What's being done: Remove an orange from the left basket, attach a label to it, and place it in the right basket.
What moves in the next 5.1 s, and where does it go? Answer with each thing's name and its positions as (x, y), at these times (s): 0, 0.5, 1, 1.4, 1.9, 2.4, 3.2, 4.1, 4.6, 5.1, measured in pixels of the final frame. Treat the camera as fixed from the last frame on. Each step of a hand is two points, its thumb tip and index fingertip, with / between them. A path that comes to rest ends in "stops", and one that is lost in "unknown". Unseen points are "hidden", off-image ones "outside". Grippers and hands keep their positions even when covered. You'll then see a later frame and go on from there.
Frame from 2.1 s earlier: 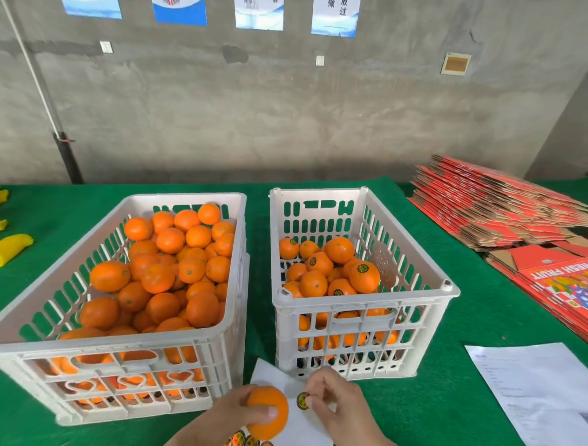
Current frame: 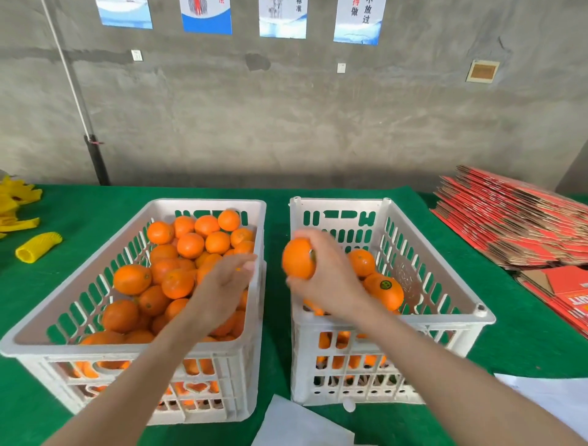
orange: (299, 258) (351, 266) (383, 270) stops
orange: (207, 277) (207, 277) (207, 272) (210, 275) (218, 247) (267, 304) (281, 419) (263, 407) (269, 411) (264, 433)
white sticker sheet: (299, 429) (299, 429) (299, 429) (299, 429) (299, 429) (299, 429) (308, 422) (299, 422) (304, 418) (300, 428)
round gold label: hidden hidden hidden hidden hidden hidden hidden outside (334, 432) (333, 418)
right hand: (282, 280)/(287, 234) (376, 270)/(381, 241) (258, 274)/(237, 268) (265, 274)/(245, 275) (270, 265)/(257, 267) (303, 328)/(297, 332) (318, 411)/(311, 399) (334, 445)/(318, 427) outside (335, 429)/(332, 428)

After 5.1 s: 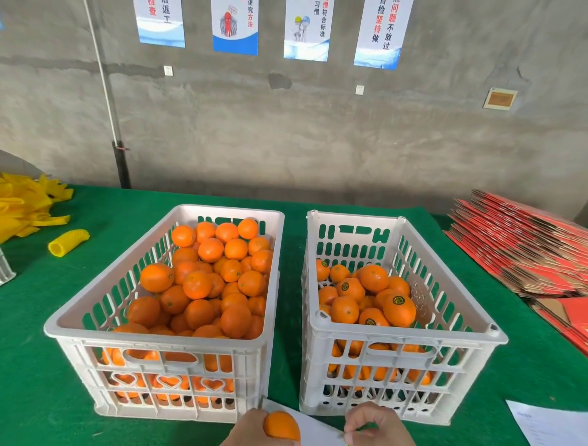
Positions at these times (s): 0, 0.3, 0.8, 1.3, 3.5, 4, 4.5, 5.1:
orange: (281, 429) (287, 425) (298, 365) (310, 371) (333, 273) (330, 267) stops
orange: hidden hidden hidden (236, 319) hidden hidden (252, 267) hidden
white sticker sheet: (314, 429) (317, 428) (289, 406) stops
round gold label: (345, 425) (345, 416) (336, 369) (322, 376) hidden hidden hidden hidden
left hand: (255, 349)/(280, 322) (295, 411)/(301, 376) (310, 356)/(303, 341) (317, 356)/(314, 344) unknown
right hand: (346, 437)/(343, 435) (346, 419)/(354, 420) (335, 369)/(336, 364) (318, 371)/(320, 374) (332, 278)/(343, 256) (327, 274)/(330, 257) (342, 256)/(341, 245) unknown

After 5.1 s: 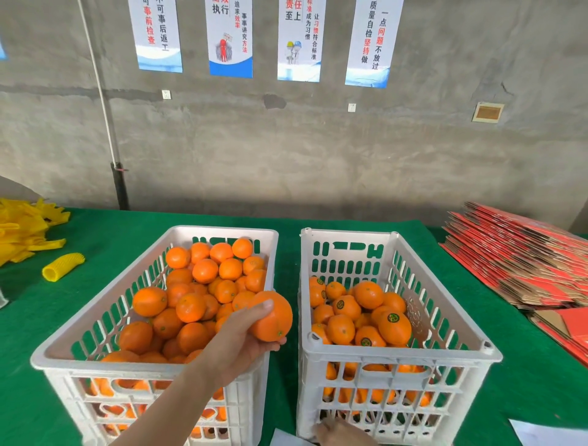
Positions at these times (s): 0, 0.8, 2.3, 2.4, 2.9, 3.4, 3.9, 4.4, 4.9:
orange: hidden hidden (276, 319) (277, 319) (275, 320) (268, 328) (271, 365) (270, 319) (283, 310)
white sticker sheet: (288, 440) hidden (331, 357) (331, 358) (330, 360) (322, 379) (316, 422) outside outside
round gold label: hidden hidden (302, 341) (304, 339) (302, 344) (310, 318) (288, 314) (314, 296) (304, 308)

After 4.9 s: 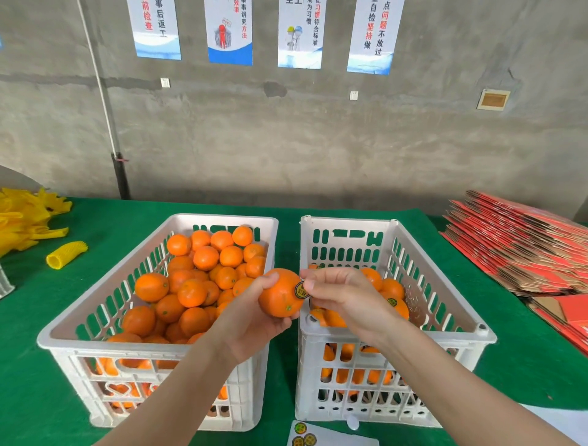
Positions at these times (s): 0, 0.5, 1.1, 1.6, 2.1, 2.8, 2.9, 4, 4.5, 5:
orange: (281, 292) (282, 289) (287, 288) (288, 289) (287, 293) (345, 273) (340, 276) (345, 293) stops
orange: (194, 321) (194, 321) (194, 321) (194, 321) (194, 321) hidden hidden hidden (265, 323) (271, 433)
white sticker sheet: (329, 438) (329, 438) (329, 438) (329, 438) (329, 438) (329, 438) (329, 438) (329, 438) outside outside
round gold label: (301, 290) (305, 285) (299, 293) (299, 297) (290, 305) (349, 266) (341, 271) (339, 291) stops
left hand: (283, 278)/(292, 277) (284, 274)/(292, 273) (278, 263)/(300, 271) (282, 266)/(296, 267) (279, 266)/(280, 267) (222, 284)/(229, 275) (209, 280)/(218, 272) unknown
right hand: (300, 284)/(296, 283) (304, 279)/(300, 282) (299, 284)/(295, 289) (295, 291)/(298, 294) (288, 299)/(306, 266) (343, 286)/(352, 249) (339, 290)/(343, 252) unknown

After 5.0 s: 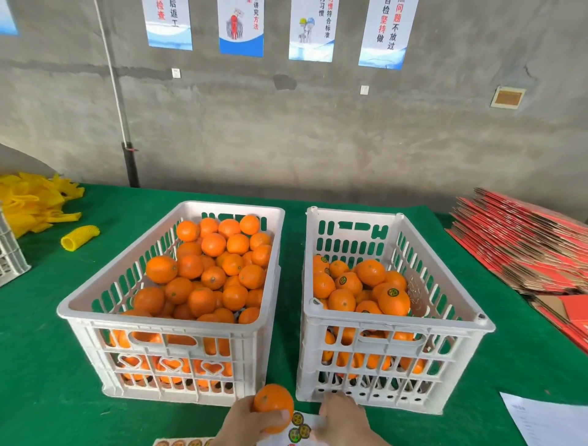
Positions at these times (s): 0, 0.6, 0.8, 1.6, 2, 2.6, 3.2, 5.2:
orange: (273, 407) (290, 389) (286, 387) (285, 399) (285, 378) (286, 349) (292, 338) hidden
round gold label: hidden hidden hidden (311, 407) (313, 378) (316, 350) (306, 340) hidden
left hand: (295, 422)/(279, 399) (298, 387)/(290, 391) (292, 377)/(283, 389) (302, 401)/(283, 389) (308, 396)/(288, 367) (291, 338)/(300, 328) (299, 339)/(306, 321) unknown
right hand: (323, 410)/(320, 393) (306, 409)/(305, 395) (307, 439)/(306, 420) (310, 398)/(312, 404) (315, 377)/(320, 386) (307, 348)/(309, 353) (308, 340)/(308, 349) (310, 236)/(304, 223)

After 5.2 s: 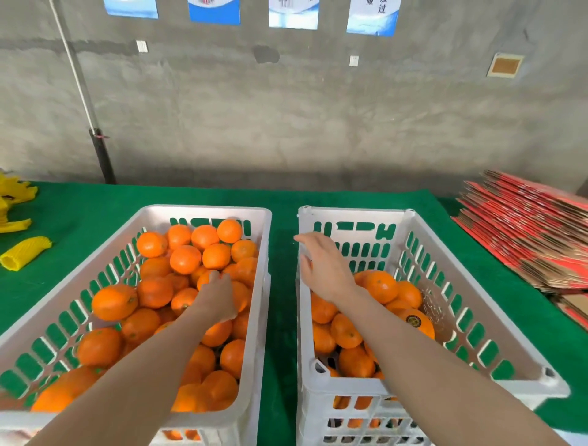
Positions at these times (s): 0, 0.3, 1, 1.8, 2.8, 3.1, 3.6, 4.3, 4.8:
orange: hidden (214, 258) outside outside outside outside outside outside outside
white sticker sheet: (331, 443) (331, 443) outside outside outside outside outside outside outside
round gold label: hidden hidden hidden hidden outside outside outside (334, 430) (328, 443)
right hand: (304, 252)/(296, 234) (305, 251)/(298, 234) outside outside outside outside outside outside/(331, 440) (332, 424)/(321, 440)

